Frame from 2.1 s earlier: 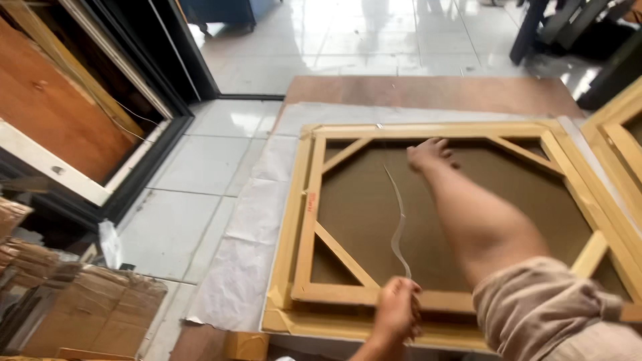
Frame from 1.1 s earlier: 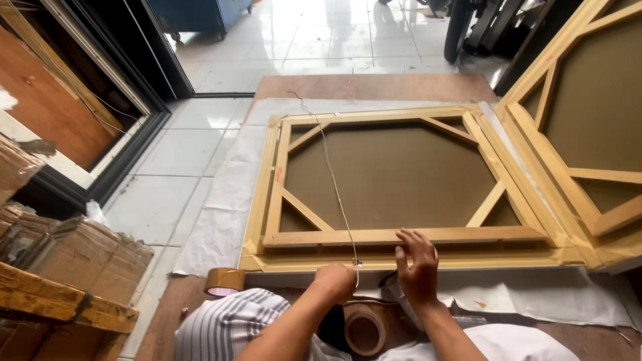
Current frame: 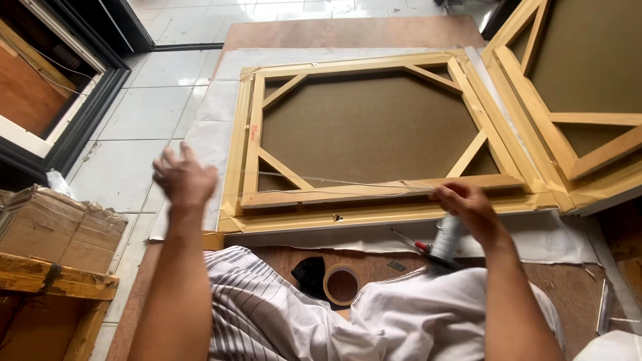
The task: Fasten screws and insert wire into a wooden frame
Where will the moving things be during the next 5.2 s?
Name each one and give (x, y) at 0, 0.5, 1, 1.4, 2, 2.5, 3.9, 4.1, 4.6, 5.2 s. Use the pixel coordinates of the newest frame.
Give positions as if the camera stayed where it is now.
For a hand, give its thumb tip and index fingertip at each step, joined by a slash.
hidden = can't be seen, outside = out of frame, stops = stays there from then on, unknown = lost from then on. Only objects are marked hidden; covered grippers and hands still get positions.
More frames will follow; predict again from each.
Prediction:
length of thin white wire: (336, 182) (347, 190) (293, 174) (314, 211) (297, 177) (273, 206) (270, 212) stops
black spool of white wire: (444, 244) (419, 240) (394, 236) (355, 243) (348, 233) hidden (345, 231) (343, 229) (348, 229) (353, 232)
small grey razor blade: (397, 266) (397, 266) (397, 266) (397, 266) (397, 266) hidden hidden hidden (354, 211) (353, 204)
left hand: (210, 162)/(199, 151) (329, 171)/(325, 191) (205, 137)/(215, 154) (309, 168)/(305, 165) (276, 147)/(266, 169) (340, 201)/(339, 201) (343, 196)/(344, 199) (343, 192)/(344, 196) (350, 206)/(354, 205) (354, 213)/(354, 217)
right hand: (433, 188)/(426, 197) (375, 197)/(370, 207) (380, 199)/(379, 214) (354, 208)/(347, 217) (354, 204)/(350, 215) (344, 218)/(346, 220) (360, 212)/(355, 206) (354, 217)/(356, 207) (354, 209)/(354, 208) (361, 202)/(357, 211)

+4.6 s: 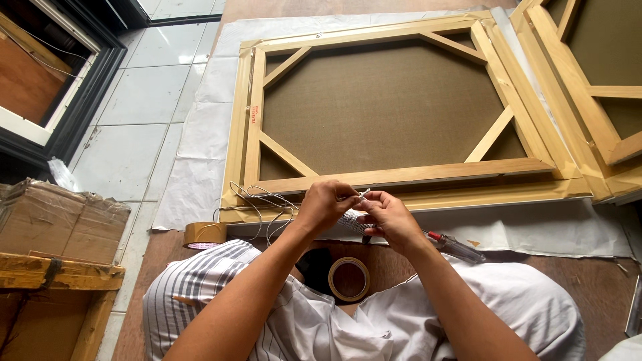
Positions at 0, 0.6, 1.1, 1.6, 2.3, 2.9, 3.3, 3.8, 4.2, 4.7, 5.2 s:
length of thin white wire: (273, 203) (274, 204) (274, 207) (273, 206) (356, 172) (364, 197) (343, 169) stops
black spool of white wire: (353, 222) (359, 224) (338, 234) stops
small grey razor blade: (360, 202) (360, 193) (447, 177) (396, 195) hidden hidden (449, 227) stops
left hand: (356, 197)/(360, 196) (360, 204)/(360, 208) (370, 257)/(371, 262) (359, 208)/(360, 212) (333, 175)/(330, 184) (335, 174)/(344, 152) (338, 210)/(339, 203) (341, 214)/(340, 203) (338, 213)/(340, 206) (339, 210)/(340, 198) (323, 188)/(325, 194)
right hand: (360, 200)/(361, 197) (368, 191)/(363, 201) (456, 176)/(452, 181) (395, 195)/(401, 199) (447, 152)/(446, 152) (430, 166)/(429, 165) (344, 208)/(342, 202) (351, 208)/(348, 194) (349, 209)/(347, 199) (347, 205)/(345, 201) (361, 183)/(370, 174)

